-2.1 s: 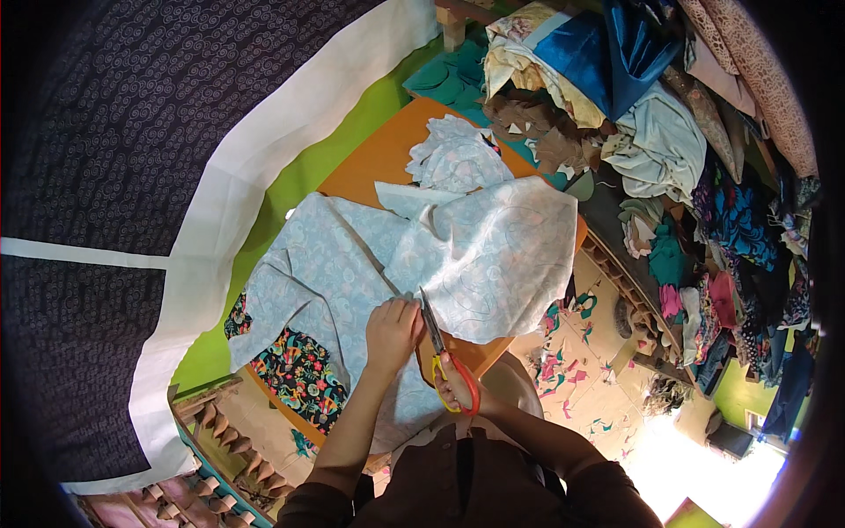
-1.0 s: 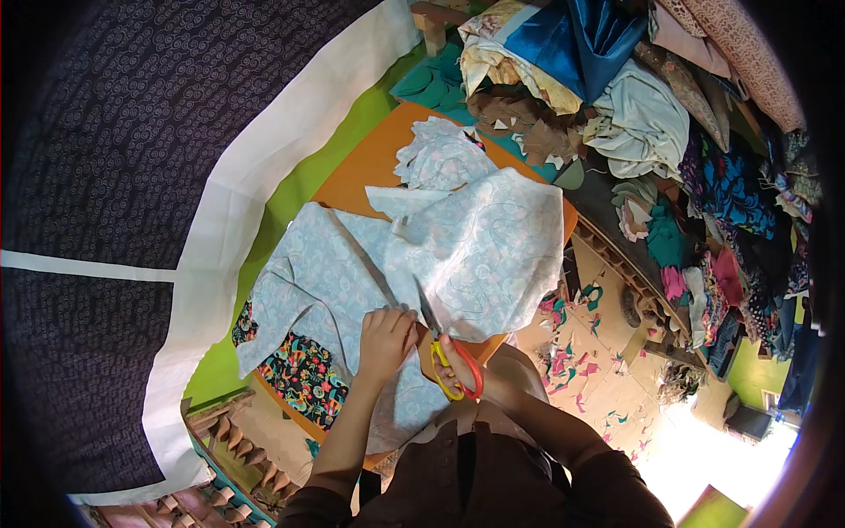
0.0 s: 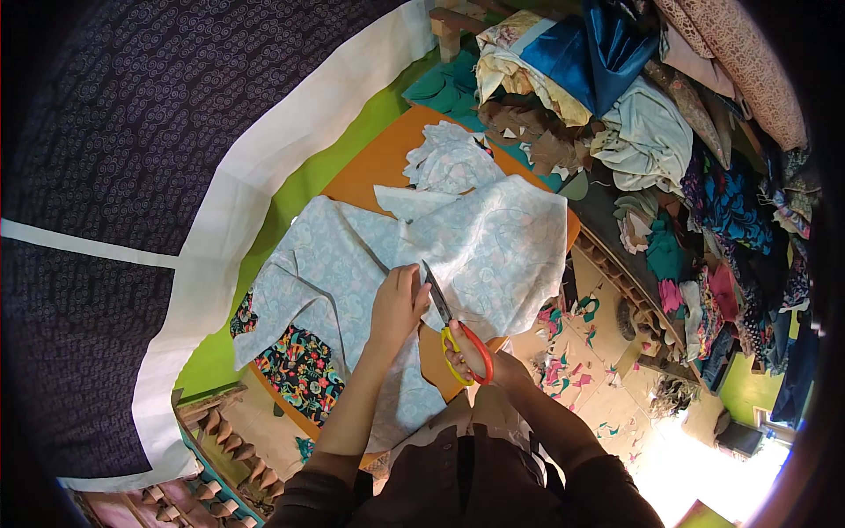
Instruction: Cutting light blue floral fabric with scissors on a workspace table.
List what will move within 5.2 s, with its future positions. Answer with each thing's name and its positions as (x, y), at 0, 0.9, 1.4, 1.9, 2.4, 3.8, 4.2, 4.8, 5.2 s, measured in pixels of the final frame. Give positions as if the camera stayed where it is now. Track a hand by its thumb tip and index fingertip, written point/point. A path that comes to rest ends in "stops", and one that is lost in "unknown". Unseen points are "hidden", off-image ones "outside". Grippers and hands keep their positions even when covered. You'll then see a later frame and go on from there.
scissors with red and yellow handles: (452, 329) (448, 323) (448, 316) (446, 309) (445, 304) (439, 294) (471, 282) (509, 267) (497, 255)
light blue floral fabric piece with traced outlines: (486, 259) (491, 255) (492, 255) (489, 256) (489, 255) (485, 259) (479, 266) (476, 267) (462, 264)
large floral fabric, light blue with black printed side: (321, 297) (318, 297) (317, 296) (311, 301) (305, 304) (304, 326) (315, 342) stops
left hand: (426, 285)/(418, 271) (421, 296)/(419, 287) (424, 306)/(422, 297) (422, 315)/(420, 307) (426, 328)/(424, 322) (433, 352)/(429, 345) (411, 346)/(408, 337) (409, 332)/(385, 319) (406, 339)/(399, 338)
right hand: (455, 319)/(452, 350) (452, 313)/(447, 344) (452, 304)/(448, 337) (448, 297)/(447, 330) (448, 289)/(445, 323) (444, 278)/(442, 314) (475, 269)/(472, 306) (512, 253)/(507, 289) (491, 248)/(500, 270)

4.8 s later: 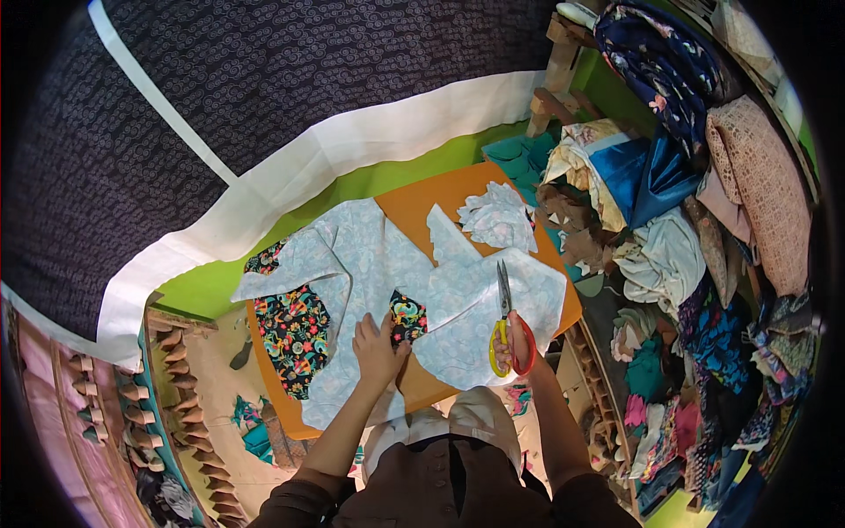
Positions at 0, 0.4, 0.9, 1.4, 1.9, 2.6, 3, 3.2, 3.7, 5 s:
scissors with red and yellow handles: (508, 321) (503, 308) (485, 304) (498, 289) (501, 264) (420, 272) (377, 216) (383, 271) (441, 253) (504, 250)
light blue floral fabric piece with traced outlines: (482, 310) (470, 304) (476, 316) (483, 321) (432, 319) (340, 318) (239, 263) (296, 283) (354, 309) (412, 298)
left hand: (401, 339)/(388, 319) (395, 345)/(389, 342) (427, 373)/(420, 368) (458, 362)/(427, 344) (377, 318)/(409, 303) (283, 305)/(305, 281) (194, 276)/(215, 234) (269, 304)/(294, 269) (331, 330)/(342, 306) (419, 357)/(387, 350)
right hand: (516, 310)/(499, 338) (501, 299)/(500, 322) (473, 313)/(477, 316) (485, 315)/(494, 305) (483, 275)/(485, 281) (392, 269)/(387, 268) (358, 211)/(353, 224) (369, 263)/(372, 281) (426, 281)/(428, 267) (491, 272)/(495, 260)

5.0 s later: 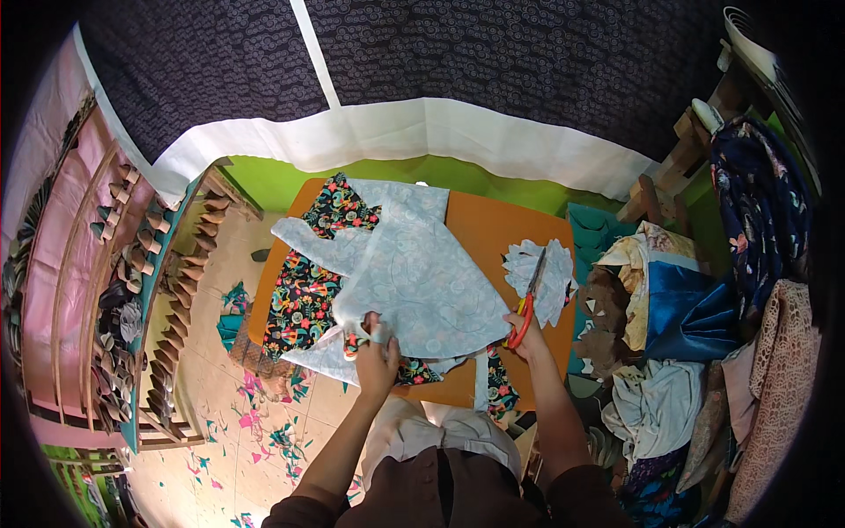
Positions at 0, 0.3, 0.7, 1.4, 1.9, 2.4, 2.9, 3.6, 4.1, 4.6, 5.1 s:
scissors with red and yellow handles: (527, 304) (514, 310) (499, 340) (453, 411) (398, 415) (386, 408) (373, 405) (404, 399) (430, 403) (412, 401) (414, 388)
light blue floral fabric piece with traced outlines: (420, 290) (422, 297) (421, 301) (427, 294) (419, 302) (411, 306) (407, 302) (407, 305) (409, 305) (409, 303) (416, 306)
left hand: (390, 341)/(367, 317) (418, 376)/(412, 360) (411, 380)/(407, 367) (387, 357)/(386, 348) (374, 359)/(373, 354) (359, 365)/(363, 357) (351, 366)/(355, 358) (321, 338)/(321, 331) (345, 361)/(344, 354) (370, 349)/(366, 344) (379, 343)/(374, 335)
right hand: (503, 315)/(514, 308) (497, 322)/(505, 320) (493, 337)/(490, 351) (450, 419)/(443, 423) (391, 417)/(384, 422) (376, 412)/(378, 419) (371, 408)/(367, 419) (405, 396)/(393, 411) (419, 404)/(412, 404) (400, 404)/(403, 404) (415, 388)/(408, 407)

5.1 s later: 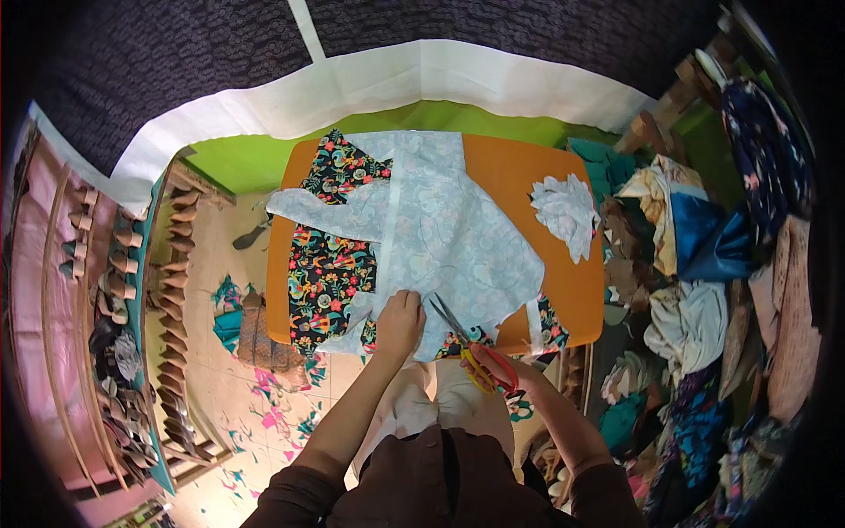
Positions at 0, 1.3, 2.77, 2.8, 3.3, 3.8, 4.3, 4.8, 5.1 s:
scissors with red and yellow handles: (471, 347) (459, 307) (459, 314) (457, 313) (447, 317) (437, 320) (421, 318) (401, 326) (418, 348)
light blue floral fabric piece with traced outlines: (456, 260) (437, 239) (440, 251) (440, 251) (436, 244) (443, 244) (448, 242) (446, 254) (442, 258)
left hand: (422, 308)/(415, 301) (420, 319)/(415, 302) (420, 329)/(416, 314) (421, 329)/(418, 314) (413, 333)/(409, 319) (401, 327)/(403, 323) (388, 317)/(389, 316) (385, 280)/(365, 246) (372, 285)/(365, 255)
right hand: (475, 347)/(466, 369) (461, 298)/(465, 330) (458, 307)/(480, 327) (456, 306)/(478, 327) (446, 312)/(464, 332) (435, 305)/(442, 337) (427, 304)/(417, 336) (403, 323)/(396, 341) (416, 341)/(413, 370)

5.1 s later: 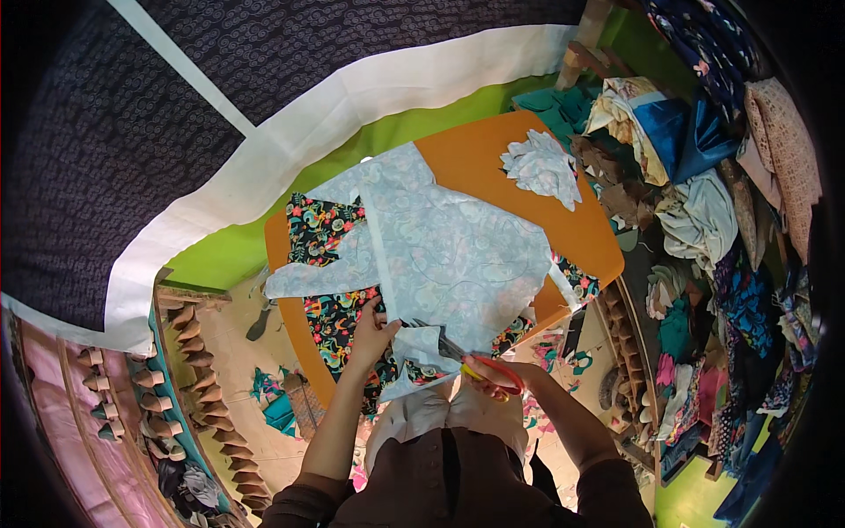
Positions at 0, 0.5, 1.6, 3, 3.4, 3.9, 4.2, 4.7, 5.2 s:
scissors with red and yellow handles: (471, 360) (502, 370) (501, 367) (507, 245) (431, 161) (538, 209) (554, 223) (576, 259) (582, 293)
light blue floral fabric piece with traced outlines: (452, 267) (458, 267) (454, 263) (454, 249) (399, 219) (461, 243) (467, 251) stops
left hand: (399, 323)/(379, 298) (399, 328)/(403, 295) (430, 318)/(433, 308) (449, 294)/(440, 289) (401, 270)/(396, 267) (506, 309)/(512, 289) (519, 319)/(525, 298) (505, 315)/(511, 316) (516, 301)/(533, 307)
right hand: (467, 356)/(476, 382) (502, 364)/(504, 394) (515, 356)/(500, 391) (482, 256)/(495, 253) (412, 192)/(424, 181) (528, 234)/(531, 225) (546, 245)/(550, 241) (570, 270)/(571, 272) (579, 306)/(580, 306)

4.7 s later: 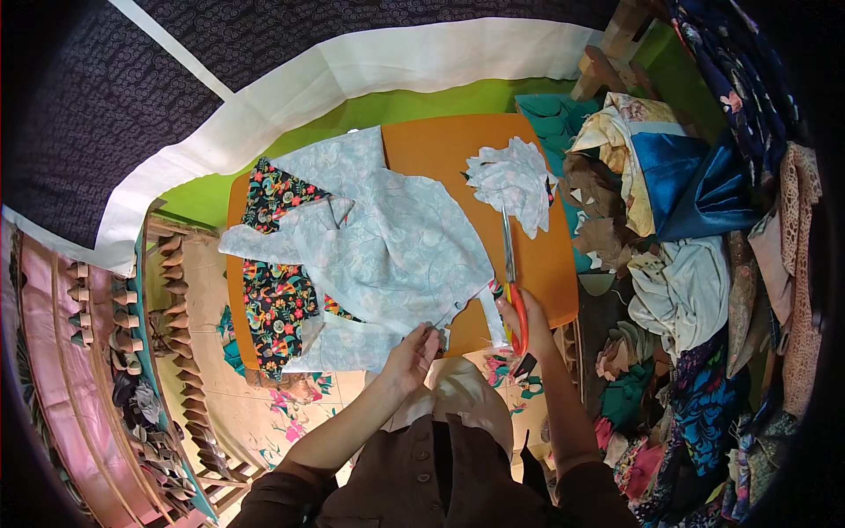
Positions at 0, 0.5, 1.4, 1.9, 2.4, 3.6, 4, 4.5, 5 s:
scissors with red and yellow handles: (512, 290) (508, 329) (493, 351) (486, 365) (470, 370) (449, 351) (446, 360) (452, 349) (449, 352)
light blue floral fabric piece with traced outlines: (396, 253) (397, 249) (398, 245) (404, 249) (410, 251) (407, 249) (406, 243) (409, 246) (414, 249)
left hand: (421, 324)/(429, 327) (437, 314)/(455, 325) (426, 307)/(425, 318) (441, 308)/(433, 311) (440, 313)/(432, 312) (433, 310)/(421, 304) (434, 305)/(421, 298) (440, 309)/(421, 313) (443, 309)/(426, 314)
right hand: (499, 300)/(504, 302) (497, 342)/(503, 341) (488, 370)/(491, 362) (487, 375)/(474, 380) (468, 377)/(455, 384) (448, 349)/(431, 366) (448, 356)/(429, 376) (460, 342)/(431, 363) (455, 343)/(434, 363)

